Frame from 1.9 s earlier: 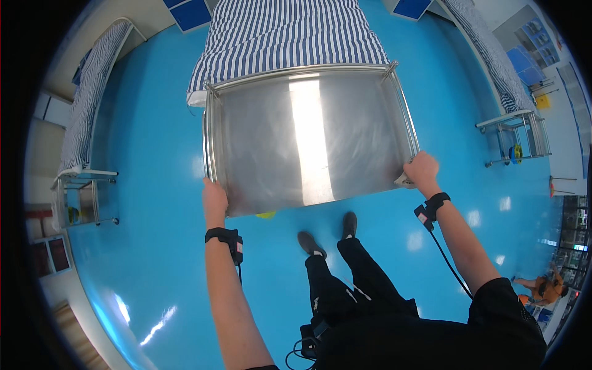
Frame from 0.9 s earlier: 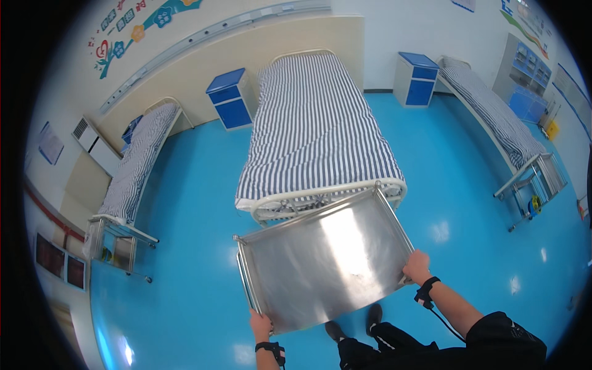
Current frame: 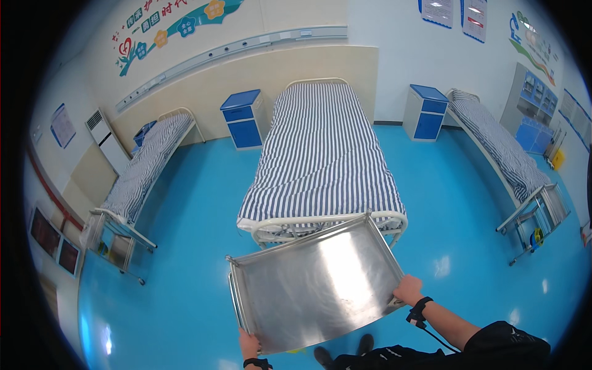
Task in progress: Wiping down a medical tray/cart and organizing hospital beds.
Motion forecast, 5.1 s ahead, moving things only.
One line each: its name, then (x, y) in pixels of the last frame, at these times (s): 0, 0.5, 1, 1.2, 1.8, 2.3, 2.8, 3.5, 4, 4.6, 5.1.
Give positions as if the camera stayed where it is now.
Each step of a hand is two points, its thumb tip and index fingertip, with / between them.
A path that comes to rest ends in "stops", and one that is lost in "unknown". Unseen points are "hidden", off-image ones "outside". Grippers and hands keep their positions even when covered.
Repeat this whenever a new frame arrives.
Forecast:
stainless steel medical cart: (316, 286) (316, 286) (316, 286) (316, 286) (315, 285) (317, 285) (316, 285) (315, 286) (315, 288) (313, 299) (309, 318)
gray cleaning cloth: (395, 302) (395, 302) (395, 302) (395, 302) (395, 302) (396, 302) (395, 301) (394, 301) (395, 301) (392, 305) (388, 321)
left hand: (252, 333)/(244, 330) (252, 333)/(246, 331) (251, 332)/(244, 330) (252, 333)/(244, 329) (252, 331)/(247, 330) (253, 328)/(247, 327) (253, 330)/(247, 328) (252, 333)/(248, 332) (254, 337)/(249, 335) (256, 350)/(250, 348) outside
right hand: (399, 288)/(405, 286) (399, 288)/(405, 286) (399, 288)/(405, 285) (399, 289)/(406, 284) (399, 288)/(406, 282) (399, 287)/(406, 281) (399, 286)/(406, 280) (398, 286)/(405, 280) (396, 287)/(405, 280) (395, 291)/(401, 285) (389, 306)/(397, 300)

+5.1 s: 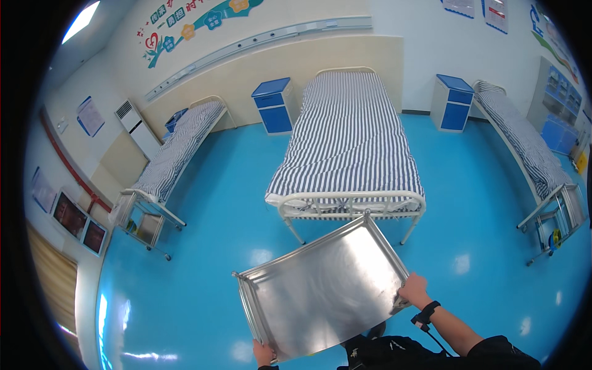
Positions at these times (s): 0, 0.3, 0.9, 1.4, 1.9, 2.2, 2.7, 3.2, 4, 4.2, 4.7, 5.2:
stainless steel medical cart: (324, 291) (310, 308) (279, 325) (262, 332) (254, 331) (250, 333) (248, 334) (245, 332) (244, 329) (242, 328) (246, 329) (258, 325)
gray cleaning cloth: (400, 302) (388, 312) (355, 315) (332, 309) (320, 300) (318, 298) (319, 298) (317, 304) (311, 309) (310, 310) (318, 327) (393, 360)
left hand: (265, 342)/(262, 341) (260, 361)/(252, 358) outside outside outside outside (271, 346)/(270, 349) (278, 329)/(276, 332) (272, 332)/(271, 335) (270, 332)/(270, 335) (269, 333)/(267, 337) (274, 328)/(274, 331)
right hand: (402, 287)/(410, 281) (388, 298)/(398, 293) (350, 301)/(360, 292) (325, 298)/(331, 286) (311, 288)/(315, 278) (309, 287)/(312, 276) (310, 285)/(313, 270) (309, 293)/(312, 276) (304, 296)/(309, 279) (304, 298)/(308, 278) (309, 319)/(319, 299) (387, 350)/(399, 340)

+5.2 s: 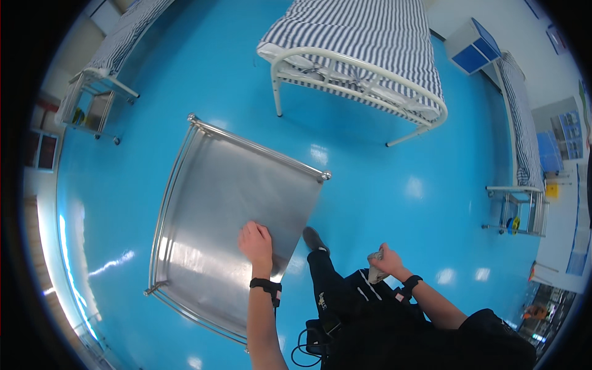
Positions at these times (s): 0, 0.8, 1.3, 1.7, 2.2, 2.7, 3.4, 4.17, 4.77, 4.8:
stainless steel medical cart: (236, 220) (254, 201) (276, 168) (299, 162) (296, 169) (288, 168) (284, 177) stops
gray cleaning cloth: (376, 269) (362, 256) (346, 227) (343, 230) (317, 210) (302, 150) (288, 193) (287, 160) (260, 208) (260, 210)
left hand: (257, 223)/(256, 228) (284, 192)/(283, 197) (276, 150)/(274, 156) (287, 134)/(284, 142) (281, 138)/(276, 146) (286, 163)/(280, 150) (288, 158)/(278, 151) (293, 160)/(283, 155) stops
right hand: (372, 258)/(382, 248) (359, 247)/(367, 236) (342, 216)/(347, 209) (340, 219)/(342, 211) (318, 212)/(320, 205) (303, 154)/(304, 146) (285, 198)/(282, 194) (280, 152)/(278, 147) (252, 201)/(249, 200) (252, 205)/(248, 204)

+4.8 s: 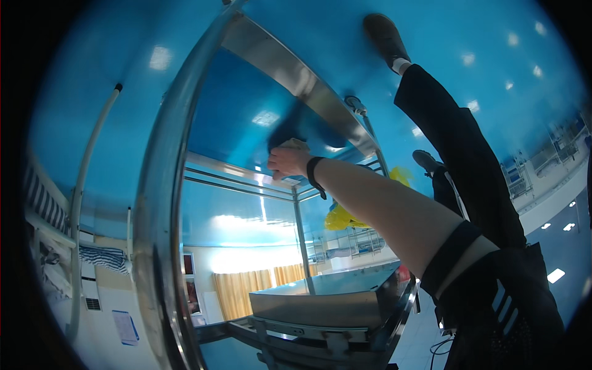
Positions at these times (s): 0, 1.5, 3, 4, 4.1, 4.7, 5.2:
stainless steel medical cart: (273, 222) (283, 290) (325, 242) (361, 218) (362, 217) (292, 225) (139, 258)
gray cleaning cloth: (293, 148) (465, 74) (432, 202) (519, 166) (521, 164) (572, 143) hidden
left hand: (303, 368)/(281, 355) (350, 261)/(354, 262) (345, 233)/(339, 231) (319, 231)/(320, 226) (317, 233)/(318, 227) (262, 236)/(269, 232) (196, 256)/(204, 253)
right hand: (281, 162)/(277, 167) (463, 63)/(459, 35) (419, 209)/(429, 207) (520, 174)/(549, 151) (523, 171)/(551, 146) unknown

